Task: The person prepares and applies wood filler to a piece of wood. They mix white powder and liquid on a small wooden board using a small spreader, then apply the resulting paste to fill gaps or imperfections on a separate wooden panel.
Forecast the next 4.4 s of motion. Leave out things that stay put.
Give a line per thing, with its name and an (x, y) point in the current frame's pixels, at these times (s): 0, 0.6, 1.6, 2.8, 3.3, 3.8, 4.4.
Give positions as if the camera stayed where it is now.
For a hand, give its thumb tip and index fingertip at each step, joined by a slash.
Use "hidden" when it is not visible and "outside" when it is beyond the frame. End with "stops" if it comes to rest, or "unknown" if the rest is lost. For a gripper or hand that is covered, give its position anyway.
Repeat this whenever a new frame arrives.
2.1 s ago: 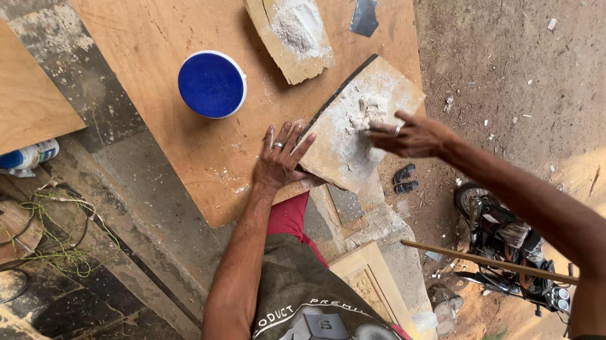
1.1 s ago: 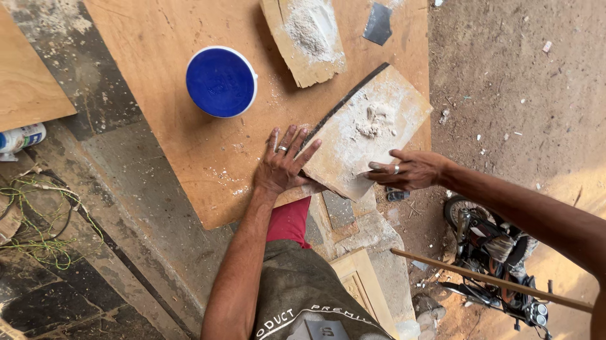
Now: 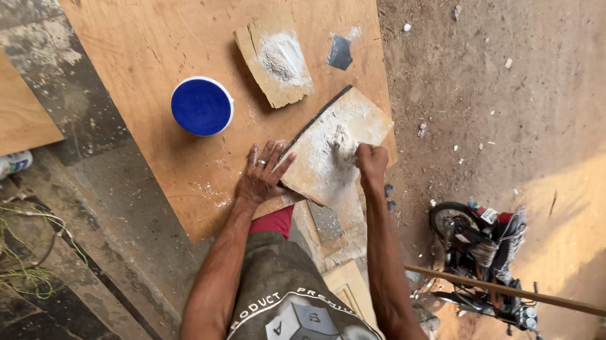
small paste-coated metal spreader: (350, 151) (360, 167) (354, 139) (349, 115) (343, 155) (327, 164) (332, 167)
right hand: (363, 149)/(361, 160) (358, 169)/(356, 165) (349, 152)/(349, 142) (358, 111)/(354, 116) (357, 153)/(349, 151) (331, 172)/(331, 166) (340, 167)/(339, 167)

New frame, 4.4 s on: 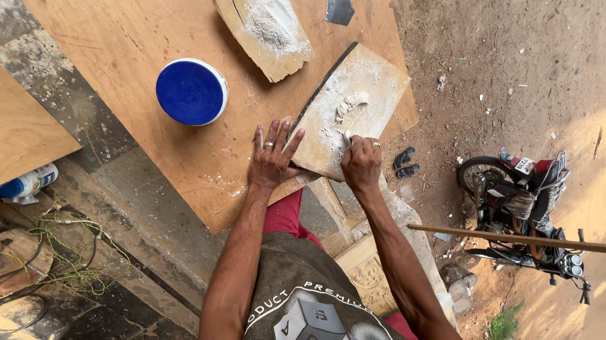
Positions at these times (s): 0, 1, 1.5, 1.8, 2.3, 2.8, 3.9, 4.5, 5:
small paste-coated metal spreader: (347, 141) (372, 98) (382, 92) (338, 147) (364, 131) (320, 163) (386, 161) (382, 125) (357, 86)
right hand: (355, 140)/(354, 140) (368, 117)/(365, 114) (388, 93)/(385, 100) (342, 143)/(342, 152) (356, 141)/(359, 133) (346, 174)/(328, 173) (395, 165)/(390, 168) (389, 120)/(379, 126) (362, 86)/(363, 87)

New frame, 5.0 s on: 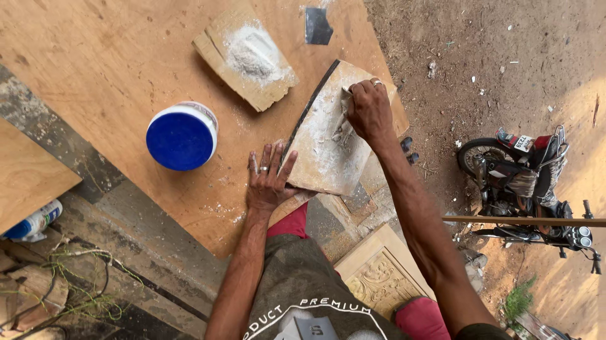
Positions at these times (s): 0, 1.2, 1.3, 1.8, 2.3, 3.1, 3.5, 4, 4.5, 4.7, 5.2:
small paste-coated metal spreader: (347, 95) (370, 99) (368, 103) (367, 132) (364, 143) (345, 153) (358, 155) (324, 168) (336, 128) (345, 126) (370, 178)
right hand: (351, 95)/(352, 95) (380, 99)/(376, 102) (375, 105)/(373, 108) (378, 132)/(370, 132) (370, 145)/(366, 142) (360, 148)/(350, 151) (364, 172)/(357, 160) (349, 178)/(333, 174) (357, 144)/(339, 141) (357, 134)/(348, 134) (381, 178)/(376, 179)

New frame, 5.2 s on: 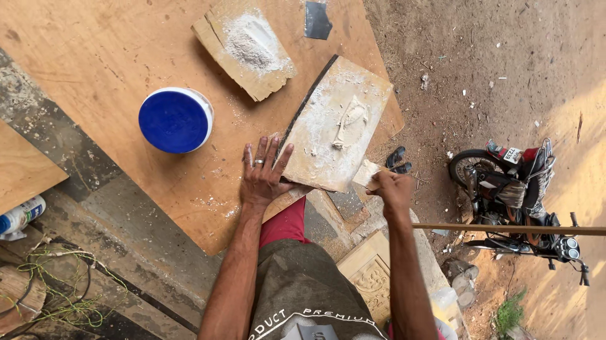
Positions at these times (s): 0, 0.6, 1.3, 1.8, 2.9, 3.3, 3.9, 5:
small paste-coated metal spreader: (366, 174) (370, 147) (345, 161) (356, 87) (348, 105) (355, 121) (344, 128) (341, 131)
cracked plywood scrap with heap of white powder: (245, 48) (245, 48) (245, 48) (257, 45) (341, 80) (349, 92) (328, 98) (322, 96)
left hand: (302, 186)/(290, 144) (301, 187)/(289, 144) (300, 179)/(283, 133) (265, 79)/(231, 76) (311, 108)/(313, 100) (318, 111)/(319, 105) (299, 117)/(284, 88) (294, 116)/(281, 89)
right hand: (378, 174)/(373, 175) (375, 146)/(368, 155) (358, 161)/(356, 156) (373, 83)/(369, 84) (364, 109)/(353, 104) (370, 122)/(360, 121) (354, 127)/(347, 128) (352, 135)/(346, 135)

